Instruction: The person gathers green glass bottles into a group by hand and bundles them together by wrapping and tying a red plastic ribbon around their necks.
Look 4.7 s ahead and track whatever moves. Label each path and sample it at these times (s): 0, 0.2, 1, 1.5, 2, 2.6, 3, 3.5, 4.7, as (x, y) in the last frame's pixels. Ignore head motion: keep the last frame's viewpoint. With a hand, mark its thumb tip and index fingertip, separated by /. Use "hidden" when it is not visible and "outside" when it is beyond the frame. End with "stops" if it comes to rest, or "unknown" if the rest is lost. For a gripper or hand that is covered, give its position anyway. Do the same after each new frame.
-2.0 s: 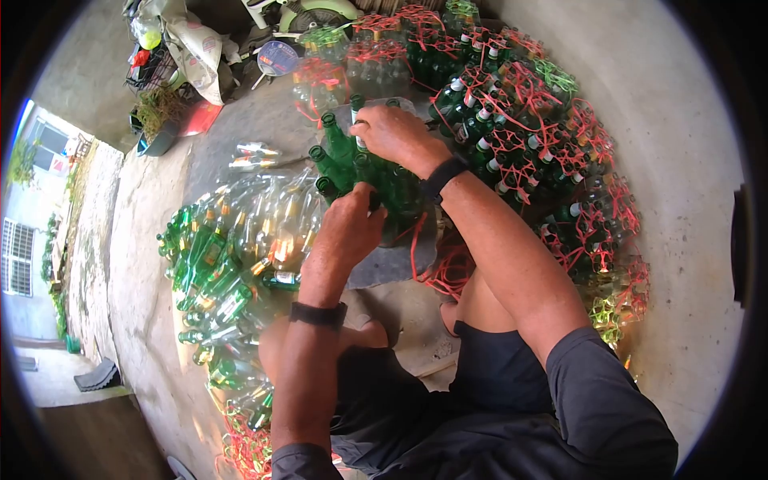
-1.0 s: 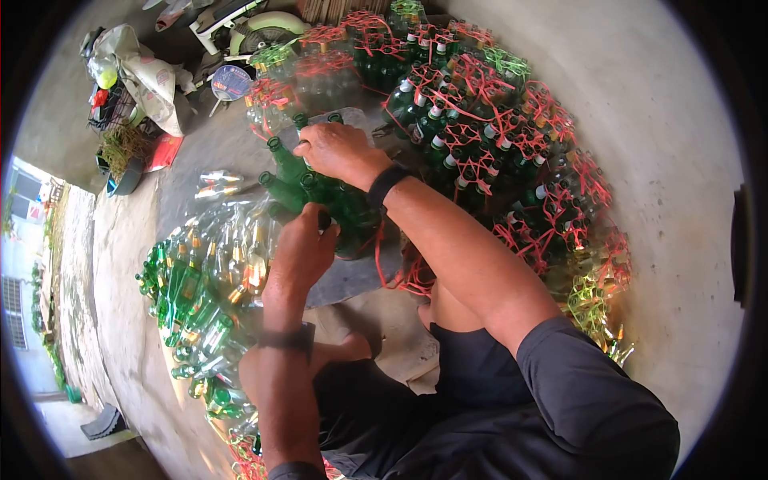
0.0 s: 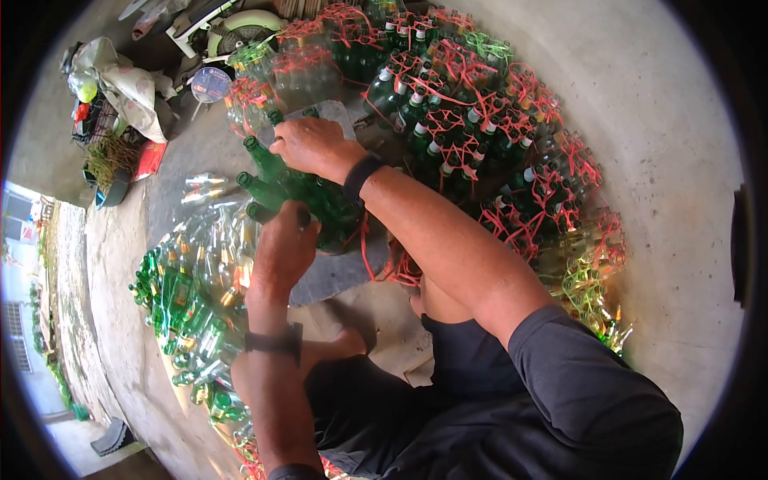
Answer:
left hand: (314, 224)/(303, 209) (314, 222)/(303, 207) (315, 223)/(307, 211) (313, 221)/(305, 210) (308, 219)/(301, 210) (309, 219)/(303, 212) (314, 222)/(305, 210) (315, 223)/(299, 203) (304, 230)/(285, 206)
right hand: (275, 147)/(284, 143) (275, 147)/(284, 144) (273, 149)/(286, 147) (273, 152)/(283, 144) (269, 148)/(280, 142) (277, 145)/(279, 146) (272, 149)/(279, 144) (275, 147)/(286, 138) (373, 258)/(384, 255)

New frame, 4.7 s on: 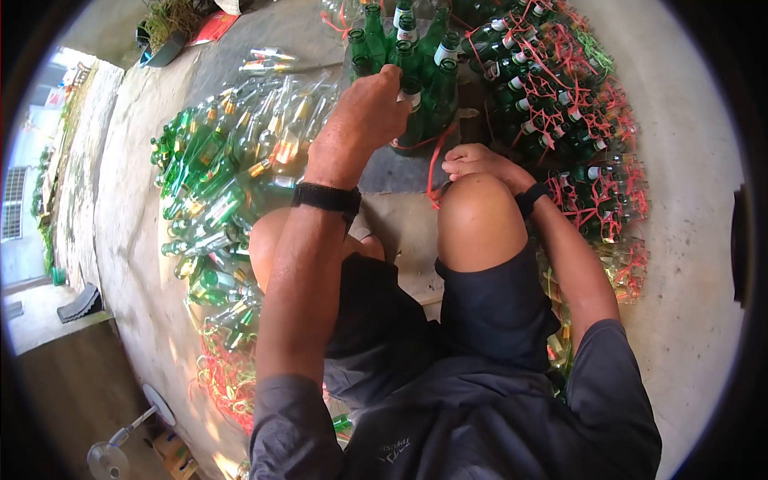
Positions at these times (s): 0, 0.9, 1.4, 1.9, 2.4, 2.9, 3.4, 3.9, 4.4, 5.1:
red plastic ribbon: (433, 178) (457, 149) (466, 132) (466, 107) (463, 81) (449, 71) (443, 65) (461, 69) (467, 74) (463, 81)
left hand: (406, 103)/(392, 75) (398, 101)/(388, 68) (418, 80)/(413, 66) (451, 100)/(438, 73) (464, 97)/(435, 68) (459, 86)/(438, 75) (458, 79)/(444, 76) (457, 82)/(439, 73) stops
right hand: (446, 168)/(454, 172) (463, 160)/(470, 176) (476, 128)/(481, 145) (472, 90)/(483, 111) (457, 65)/(482, 80) (442, 53)/(466, 63) (441, 46)/(464, 57) (464, 58)/(489, 70) (472, 65)/(499, 78) (471, 83)/(491, 90)

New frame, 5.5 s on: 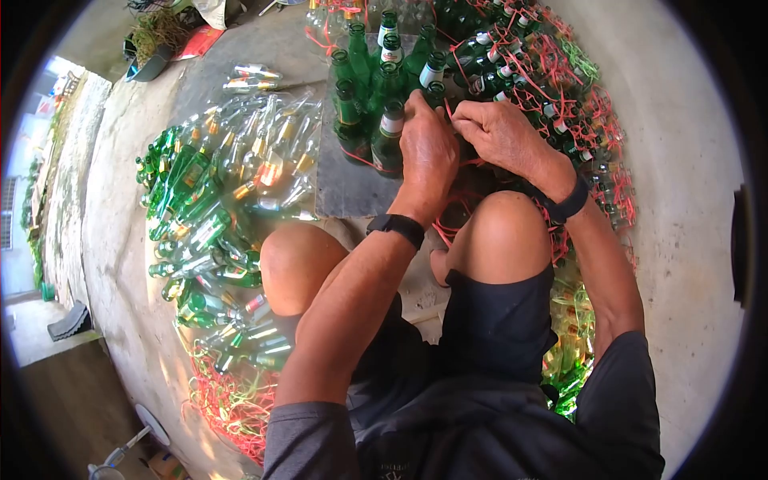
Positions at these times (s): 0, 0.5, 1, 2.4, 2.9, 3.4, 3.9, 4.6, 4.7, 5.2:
red plastic ribbon: (449, 110) (447, 113) (446, 111) (477, 124) (474, 107) (443, 74) (411, 78) (414, 69) (408, 70) (364, 65)
left hand: (443, 112)/(420, 95) (448, 132)/(425, 97) (448, 143)/(449, 117) (430, 116)/(430, 121) (421, 115)/(429, 127) (399, 111)/(414, 129) (373, 116)/(394, 127) (363, 120)/(377, 128) (362, 122)/(377, 131) (354, 122)/(370, 132)
right hand: (460, 120)/(468, 126) (461, 126)/(463, 128) (463, 135)/(469, 134) (545, 148)/(550, 163) (547, 128)/(546, 140) (505, 64)/(511, 81) (457, 51)/(465, 60) (481, 19)/(500, 27) (474, 11)/(492, 17) outside

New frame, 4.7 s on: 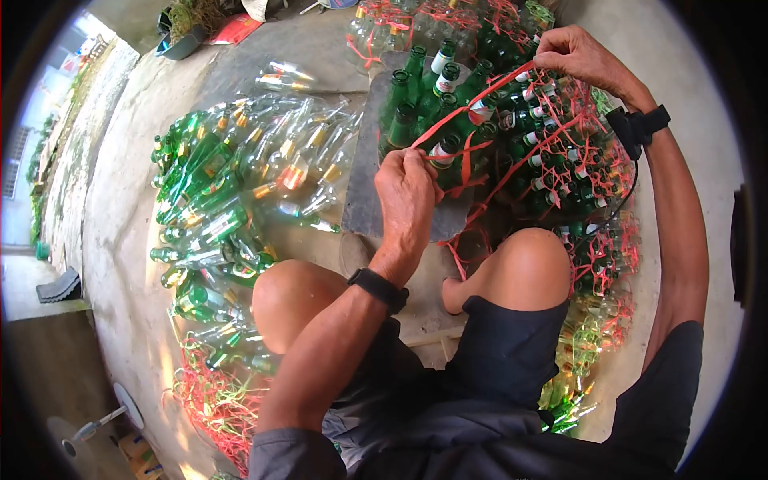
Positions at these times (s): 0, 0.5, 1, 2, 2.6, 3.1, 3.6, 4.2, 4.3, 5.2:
red plastic ribbon: (468, 106) (429, 93) (391, 96) (392, 104) (391, 104) (390, 103) (390, 103) (391, 117) stops
left hand: (418, 149)/(429, 160) (410, 147)/(421, 159) (405, 151)/(417, 160) (406, 141)/(416, 152) (404, 137)/(415, 149) (399, 133)/(411, 142) (400, 131)/(412, 141) (432, 159)/(426, 139) (436, 162)/(429, 142) (455, 161)/(439, 144)
right hand: (535, 59)/(550, 68) (456, 10)/(464, 14) outside/(412, 1) (431, 37)/(451, 40) (435, 44)/(458, 48) (453, 53)/(453, 60) (476, 62)/(471, 68) (499, 107)/(490, 89) (498, 112)/(490, 92) (480, 117)/(490, 100)

